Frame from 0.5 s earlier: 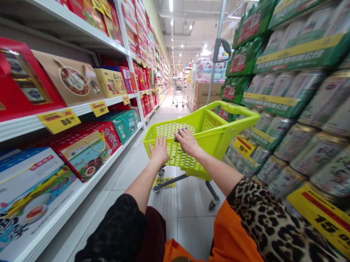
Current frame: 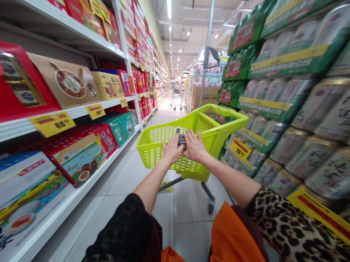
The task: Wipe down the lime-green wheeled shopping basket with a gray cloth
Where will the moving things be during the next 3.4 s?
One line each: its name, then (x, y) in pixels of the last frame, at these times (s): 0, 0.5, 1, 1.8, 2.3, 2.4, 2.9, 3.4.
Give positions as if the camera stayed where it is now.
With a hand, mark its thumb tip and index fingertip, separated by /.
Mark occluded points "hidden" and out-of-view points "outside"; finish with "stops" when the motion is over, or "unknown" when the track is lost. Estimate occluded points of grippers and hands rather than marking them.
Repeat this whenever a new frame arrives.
gray cloth: (182, 140) (179, 140) (158, 144) (159, 145) (174, 142) (170, 142) (188, 136) (182, 139)
left hand: (181, 145)/(181, 135) (180, 143)/(179, 136) (159, 145)/(158, 138) (159, 144)/(159, 138) (174, 143)/(174, 136) (170, 142)/(169, 136) (189, 144)/(186, 129) (186, 138)/(180, 132)
right hand: (183, 150)/(184, 134) (191, 148)/(188, 136) (185, 152)/(185, 137) (190, 149)/(187, 136) (195, 147)/(192, 134) (196, 147)/(193, 134) (187, 145)/(185, 130) (183, 141)/(181, 134)

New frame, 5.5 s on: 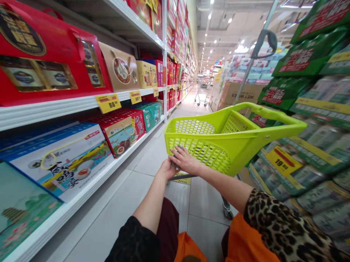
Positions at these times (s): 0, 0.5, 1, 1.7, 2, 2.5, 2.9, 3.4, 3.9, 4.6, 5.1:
gray cloth: (176, 159) (172, 153) (176, 152) (178, 150) (183, 139) (191, 139) (200, 151) (204, 146) (219, 138) (239, 137) (249, 139)
left hand: (175, 156)/(180, 155) (173, 153)/(178, 151) (168, 150)/(180, 151) (167, 164)/(163, 154) (177, 163)/(173, 150) (184, 166)/(180, 153) (191, 166)/(188, 152) (201, 167)/(198, 153) (214, 170)/(211, 155) (227, 175)/(223, 159) (235, 176)/(231, 160)
right hand: (177, 164)/(169, 158) (173, 159)/(166, 155) (179, 158)/(171, 153) (175, 159)/(170, 156) (181, 150)/(175, 144) (192, 150)/(185, 145) (199, 159)/(194, 156) (205, 156)/(199, 152) (219, 150)/(211, 144) (238, 148)/(230, 140) (250, 151)/(241, 143)

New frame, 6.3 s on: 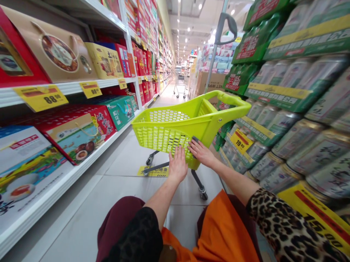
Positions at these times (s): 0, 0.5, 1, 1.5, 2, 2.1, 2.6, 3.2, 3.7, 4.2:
gray cloth: (194, 142) (192, 137) (180, 126) (177, 144) (170, 137) (171, 143) (160, 129) (147, 129) (148, 136) (147, 139)
left hand: (186, 162)/(184, 148) (181, 160)/(178, 146) (176, 158)/(173, 145) (168, 159)/(166, 145) (162, 157)/(158, 143) (161, 158)/(157, 144) (156, 157)/(151, 143) (149, 155)/(145, 143) (145, 158)/(141, 145) (139, 160)/(133, 148)
right hand: (195, 151)/(187, 147) (191, 147)/(184, 141) (181, 138)/(173, 132) (177, 153)/(170, 149) (170, 148)/(164, 144) (171, 153)/(164, 150) (160, 140)/(153, 135) (149, 138)/(142, 134) (148, 146)/(141, 143) (145, 149)/(141, 147)

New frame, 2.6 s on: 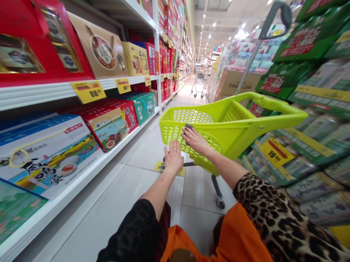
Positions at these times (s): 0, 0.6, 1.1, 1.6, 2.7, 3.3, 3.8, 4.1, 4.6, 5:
lime-green wheeled shopping basket: (218, 132) (220, 132) (219, 132) (219, 132) (219, 132) (217, 131) (216, 130) (214, 131) (211, 132) (210, 130)
gray cloth: (188, 129) (175, 127) (174, 134) (172, 137) (181, 132) (202, 129) (207, 146) (218, 141) (241, 131) (232, 155)
left hand: (182, 156)/(178, 142) (175, 154)/(171, 140) (171, 155)/(167, 142) (165, 157)/(160, 144) (176, 156)/(172, 142) (194, 158)/(192, 144) (203, 163)/(201, 148) (214, 167)/(212, 150) (226, 167)/(224, 150) (225, 162)/(224, 146)
right hand: (187, 140)/(180, 134) (177, 137)/(170, 131) (174, 144)/(168, 140) (170, 146)/(166, 144) (183, 140)/(176, 135) (203, 136)/(196, 130) (209, 154)/(202, 149) (222, 149)/(214, 143) (245, 140)/(236, 132) (236, 161)/(227, 155)

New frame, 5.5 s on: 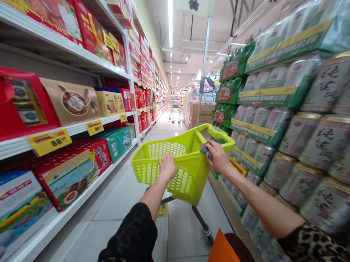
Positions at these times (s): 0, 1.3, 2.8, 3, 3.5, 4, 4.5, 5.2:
gray cloth: (206, 149) (183, 147) (190, 153) (183, 155) (174, 158) (167, 162) (149, 165) (171, 173)
left hand: (175, 166)/(171, 153) (163, 176)/(162, 159) (191, 155)/(191, 150) (182, 158)/(183, 153) (175, 159)/(175, 157) (167, 164)/(167, 160) (149, 166)/(150, 163) (171, 176)/(171, 170)
right hand: (208, 154)/(205, 143) (187, 147)/(184, 140) (201, 152)/(198, 146) (202, 152)/(199, 147) (201, 153)/(199, 147) (204, 155)/(202, 149) (208, 153)/(206, 148) (188, 158)/(187, 156)

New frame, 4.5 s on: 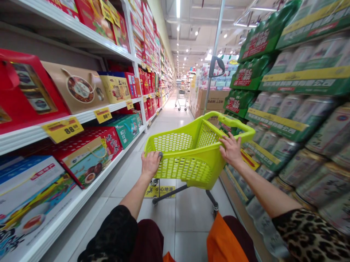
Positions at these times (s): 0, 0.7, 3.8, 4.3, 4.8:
lime-green wheeled shopping basket: (195, 151) (192, 149) (200, 161) (201, 158) (195, 152)
gray cloth: (159, 156) (181, 165) hidden hidden (207, 180)
left hand: (159, 157)/(159, 154) (181, 168)/(181, 162) unknown
right hand: (220, 146)/(218, 141) (198, 150)/(197, 148) (223, 150)/(217, 142) (222, 149)/(217, 142) (217, 145)/(212, 139)

